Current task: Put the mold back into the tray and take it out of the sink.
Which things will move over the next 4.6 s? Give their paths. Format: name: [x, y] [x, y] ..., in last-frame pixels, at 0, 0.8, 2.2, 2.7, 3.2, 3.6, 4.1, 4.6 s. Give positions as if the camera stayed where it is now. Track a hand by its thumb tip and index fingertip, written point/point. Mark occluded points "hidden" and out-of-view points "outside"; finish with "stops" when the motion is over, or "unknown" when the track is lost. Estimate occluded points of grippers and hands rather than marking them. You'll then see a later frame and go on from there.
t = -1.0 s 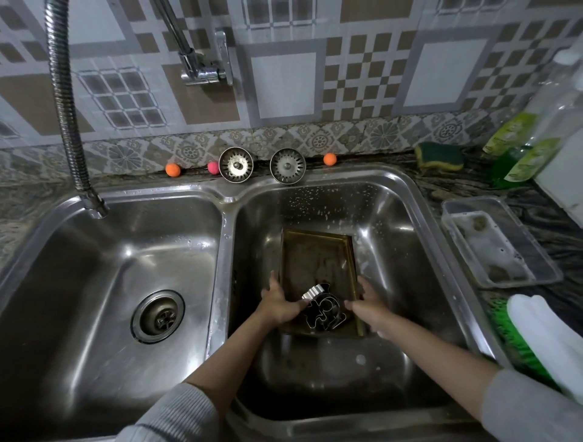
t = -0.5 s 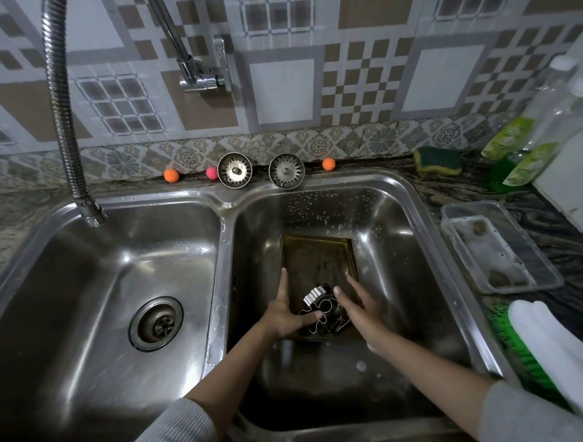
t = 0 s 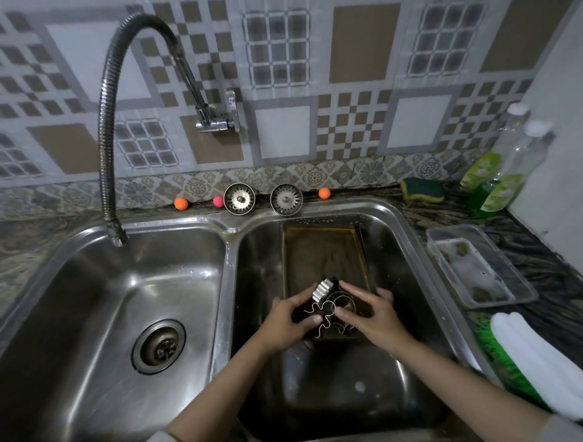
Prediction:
rectangular brass-colored baking tray: [326, 278] [322, 99] [307, 51] [330, 123] [286, 283] [147, 328] outside outside
bunch of metal cookie cutter molds: [330, 306] [343, 189] [335, 166] [344, 200] [290, 320] [155, 354] outside outside
left hand: [326, 317]/[319, 284] [335, 226]/[331, 204] [329, 208]/[319, 154] [336, 239]/[319, 187] [291, 351]/[278, 308] [137, 391]/[150, 362] outside outside
right hand: [334, 317]/[341, 284] [341, 209]/[345, 164] [335, 189]/[336, 136] [346, 225]/[353, 168] [291, 338]/[299, 293] [137, 373]/[166, 325] outside outside

